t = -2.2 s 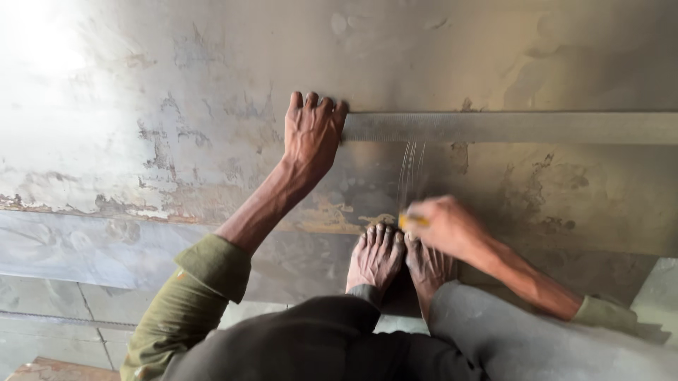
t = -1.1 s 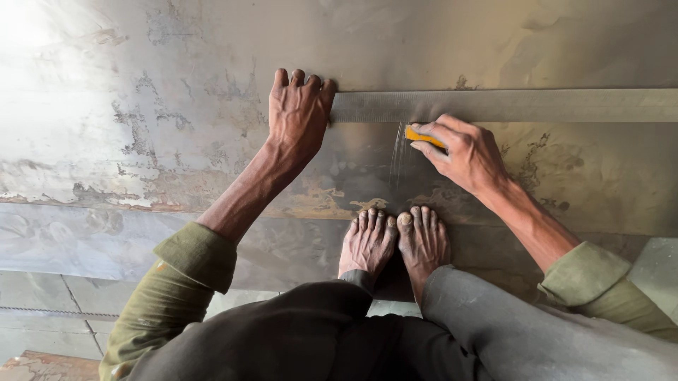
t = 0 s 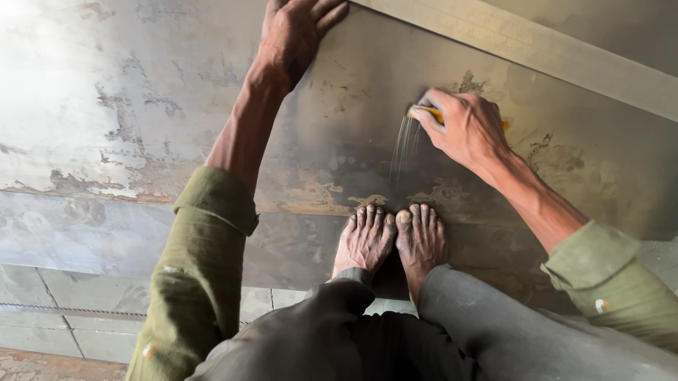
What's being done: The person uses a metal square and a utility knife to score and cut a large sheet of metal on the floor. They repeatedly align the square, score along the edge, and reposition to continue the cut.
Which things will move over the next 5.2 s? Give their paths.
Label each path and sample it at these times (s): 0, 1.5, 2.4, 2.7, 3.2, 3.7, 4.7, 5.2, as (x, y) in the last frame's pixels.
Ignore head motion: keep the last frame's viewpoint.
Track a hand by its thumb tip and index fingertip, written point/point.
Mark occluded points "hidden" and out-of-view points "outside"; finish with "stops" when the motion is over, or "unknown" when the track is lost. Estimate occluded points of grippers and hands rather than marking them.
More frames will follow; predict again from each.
steel L-shaped square: (551, 51) (554, 38) (548, 45) (557, 40) (561, 43) (558, 37) (563, 37) (547, 37)
yellow utility knife: (436, 113) (435, 101) (451, 104) (446, 105) (478, 71) (441, 108) (433, 115) (427, 127)
left hand: outside (328, 1)/(315, 21) outside/(329, 10) outside/(322, 12) (337, 6)/(317, 16) outside/(321, 19) (330, 6)/(320, 23) (328, 3)/outside
right hand: (419, 111)/(428, 109) (417, 103)/(432, 99) (437, 96)/(449, 94) (433, 105)/(449, 102) (453, 78)/(469, 75) (440, 112)/(436, 100) (422, 123)/(424, 108) (419, 131)/(420, 116)

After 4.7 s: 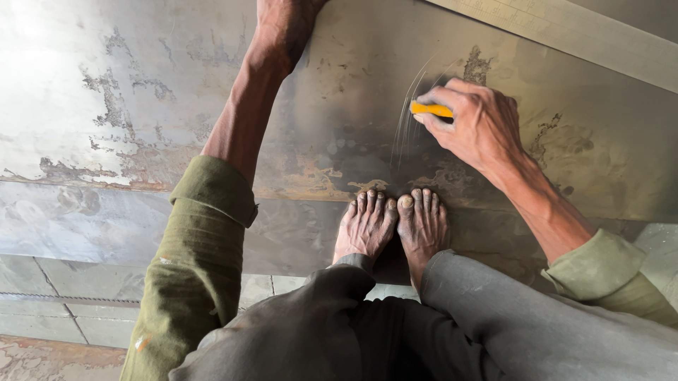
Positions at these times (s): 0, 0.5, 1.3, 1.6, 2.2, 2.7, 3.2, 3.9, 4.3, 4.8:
steel L-shaped square: (572, 30) (556, 30) (485, 79) (475, 82) (481, 78) (480, 80) (475, 80) (477, 84) (484, 78) (485, 83)
yellow utility knife: (433, 110) (427, 123) (584, 89) (584, 95) (584, 94) (587, 101) (473, 114) (436, 165) (474, 105) (448, 191)
left hand: outside/(315, 10) outside (256, 84)/(237, 54) (245, 82)/(236, 50) (249, 84)/(235, 49) (249, 82)/(234, 44) (248, 81)/(237, 44) (252, 82)/(238, 46) (253, 77)/(243, 37) (256, 77)/(253, 37)
right hand: (422, 118)/(424, 103) (419, 128)/(420, 112) (560, 104)/(589, 67) (560, 109)/(587, 73) (569, 109)/(590, 68) (575, 113)/(595, 70) (465, 126)/(468, 107) (432, 171)/(441, 163) (465, 113)/(468, 97) (437, 173)/(439, 157)

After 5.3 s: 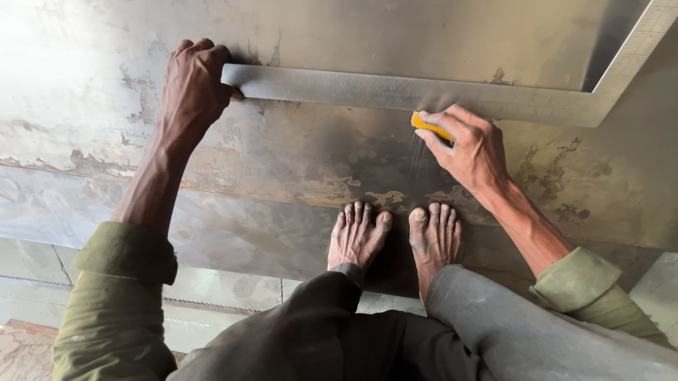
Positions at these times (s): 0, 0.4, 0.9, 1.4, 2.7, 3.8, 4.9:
steel L-shaped square: (453, 95) (453, 96) (455, 94) (454, 101) (455, 105) (465, 104) (476, 93)
yellow utility knife: (432, 127) (435, 126) (430, 137) (426, 127) (415, 132) (411, 128) (608, 78)
left hand: (242, 96)/(230, 64) (243, 97)/(230, 65) (242, 97)/(228, 65) (245, 100)/(234, 68) (249, 105)/(234, 74) (251, 102)/(237, 72) (256, 99)/(241, 71)
right hand: (422, 135)/(426, 119) (427, 134)/(428, 119) (411, 156)/(414, 138) (420, 152)/(420, 142) (408, 142)/(409, 127) (411, 137)/(412, 120) (593, 91)/(625, 74)

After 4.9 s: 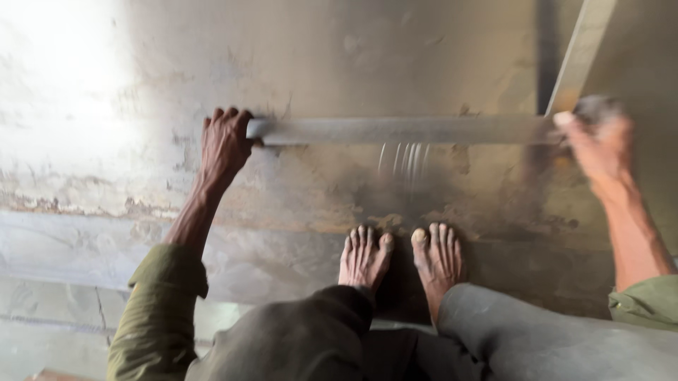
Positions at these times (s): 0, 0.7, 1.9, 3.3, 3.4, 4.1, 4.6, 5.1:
steel L-shaped square: (450, 129) (340, 147) (332, 143) (335, 139) (338, 140) (419, 133) (461, 121) (431, 129)
yellow utility knife: (565, 111) (441, 123) (417, 113) (431, 118) (431, 122) (508, 123) (341, 222) (473, 117)
left hand: (262, 143)/(249, 120) (266, 154)/(252, 130) (264, 160)/(247, 140) (161, 154)/(153, 140) (167, 159)/(158, 145) (231, 158)/(238, 140) (267, 143)/(264, 126) (264, 134)/(259, 123)
right hand: (553, 123)/(579, 107) (428, 144)/(449, 127) (416, 138)/(435, 107) (425, 141)/(446, 116) (427, 138)/(446, 122) (495, 140)/(523, 109) (339, 240)/(335, 222) (465, 139)/(473, 121)

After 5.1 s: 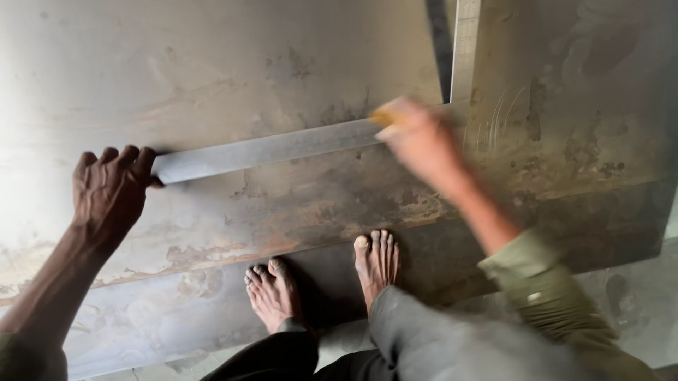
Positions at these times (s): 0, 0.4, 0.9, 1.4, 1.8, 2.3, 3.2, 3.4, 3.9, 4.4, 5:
steel L-shaped square: (350, 134) (360, 131) (380, 121) (367, 122) (369, 122) (364, 123) (366, 123) stops
yellow utility knife: (383, 116) (451, 94) (314, 169) (301, 175) (301, 176) (289, 173) (276, 223) (283, 166) (286, 167) (277, 171) (276, 169)
left hand: (160, 179)/(151, 167) (159, 189)/(163, 169) (175, 181)/(165, 160) (169, 173)/(170, 148) (164, 173)/(167, 145) (168, 178)/(169, 147) (175, 172)/(175, 142) (175, 172)/(177, 147) (175, 173)/(177, 141) (181, 168)/(179, 143) (180, 169)/(179, 144)
right hand: (382, 140)/(385, 120) (450, 105)/(449, 84) (311, 178)/(307, 162) (292, 182)/(289, 168) (293, 185)/(289, 171) (283, 183)/(283, 170) (264, 203)/(270, 197) (275, 190)/(272, 174) (288, 176)/(285, 162) (271, 187)/(269, 171) (273, 185)/(281, 182)

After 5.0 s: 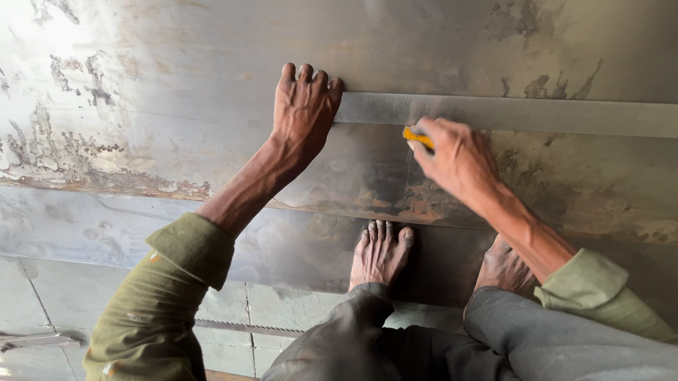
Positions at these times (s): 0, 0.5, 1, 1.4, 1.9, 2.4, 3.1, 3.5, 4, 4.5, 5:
steel L-shaped square: (556, 115) (556, 119) (558, 121) (555, 118) (550, 115) (572, 110) (545, 105) (550, 104) (546, 106) (542, 105) (539, 108)
yellow utility knife: (418, 138) (427, 140) (406, 218) (425, 142) (422, 180) (424, 189) (429, 135) (416, 146) (430, 136) (428, 155) (419, 135)
left hand: (319, 111)/(328, 85) (325, 112)/(329, 86) (328, 110)/(332, 84) (327, 114)/(332, 85) (325, 115)/(330, 84) (338, 117)/(341, 86) (335, 110)/(336, 82) (334, 112)/(339, 80) (334, 111)/(339, 80) (336, 103)/(342, 79) (333, 104)/(340, 78)
right hand: (410, 154)/(418, 153) (423, 153)/(422, 135) (393, 198)/(399, 190) (414, 154)/(416, 139) (418, 193)/(415, 174) (420, 199)/(418, 180) (417, 140)/(424, 129) (409, 165)/(416, 154) (422, 143)/(426, 128) (410, 170)/(413, 155) (411, 142)/(418, 129)

